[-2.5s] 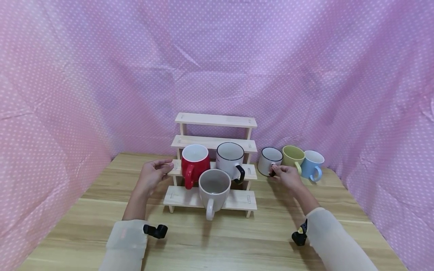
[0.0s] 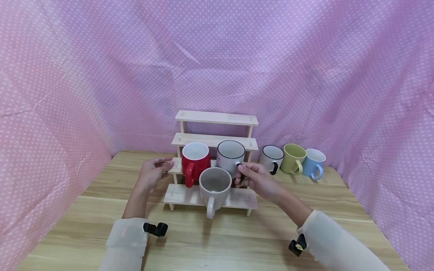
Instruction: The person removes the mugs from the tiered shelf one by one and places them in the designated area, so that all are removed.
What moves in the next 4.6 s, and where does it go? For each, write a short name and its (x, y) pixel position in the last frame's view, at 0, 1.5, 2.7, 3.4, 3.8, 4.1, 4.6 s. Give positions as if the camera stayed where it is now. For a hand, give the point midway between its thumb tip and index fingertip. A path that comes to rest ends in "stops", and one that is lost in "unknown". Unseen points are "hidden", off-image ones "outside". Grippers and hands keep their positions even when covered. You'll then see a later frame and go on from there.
large white mug with black rim and handle: (231, 157) (238, 158) (293, 151) (327, 165) (340, 173) (338, 180) (334, 187)
right hand: (237, 173) (255, 165) (309, 163) (338, 175) (349, 184) (348, 188) (345, 195)

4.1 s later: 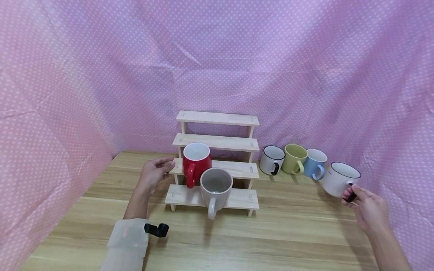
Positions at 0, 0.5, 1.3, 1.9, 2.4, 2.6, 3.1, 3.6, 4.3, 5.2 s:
right hand: (351, 189) (347, 196) (344, 201) unknown

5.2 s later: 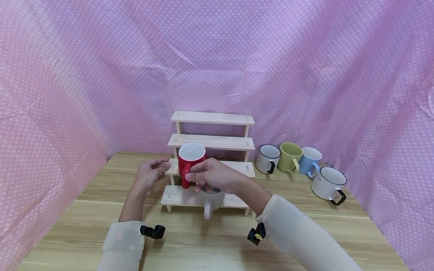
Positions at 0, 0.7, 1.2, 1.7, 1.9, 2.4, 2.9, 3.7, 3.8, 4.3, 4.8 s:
red mug with white interior: (192, 160) (192, 162) (189, 162) (182, 159) (180, 156) (179, 147) (193, 137) (231, 130) (238, 129) (271, 133) (295, 144)
right hand: (182, 180) (181, 180) (179, 176) (177, 173) (178, 171) (186, 164) (200, 154) (242, 148) (249, 148) (279, 150) (304, 161)

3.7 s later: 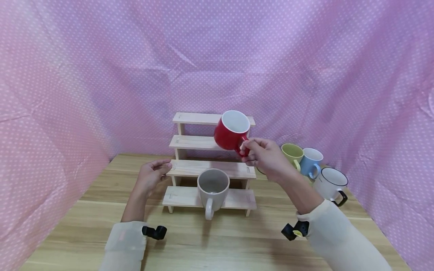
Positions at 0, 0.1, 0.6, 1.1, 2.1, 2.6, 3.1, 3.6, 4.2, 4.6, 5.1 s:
red mug with white interior: (232, 130) (239, 130) (271, 134) (295, 145) (312, 171) (310, 179) (305, 184) stops
right hand: (242, 147) (249, 147) (279, 150) (303, 161) (321, 187) (320, 194) (314, 197) (313, 201) (318, 192) (298, 184) (265, 188)

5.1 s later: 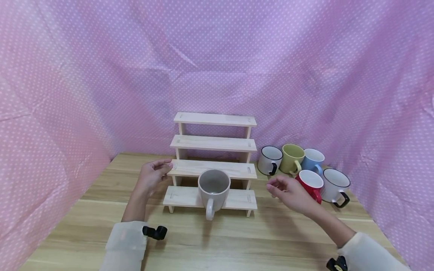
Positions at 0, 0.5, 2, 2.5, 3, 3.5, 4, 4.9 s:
gray-beige mug: (214, 190) (214, 190) (215, 188) (217, 188) (222, 187) (233, 188) (249, 182) (279, 175)
right hand: (266, 189) (235, 202) (214, 214) (225, 208) (237, 200) (249, 199) (268, 195) (298, 189)

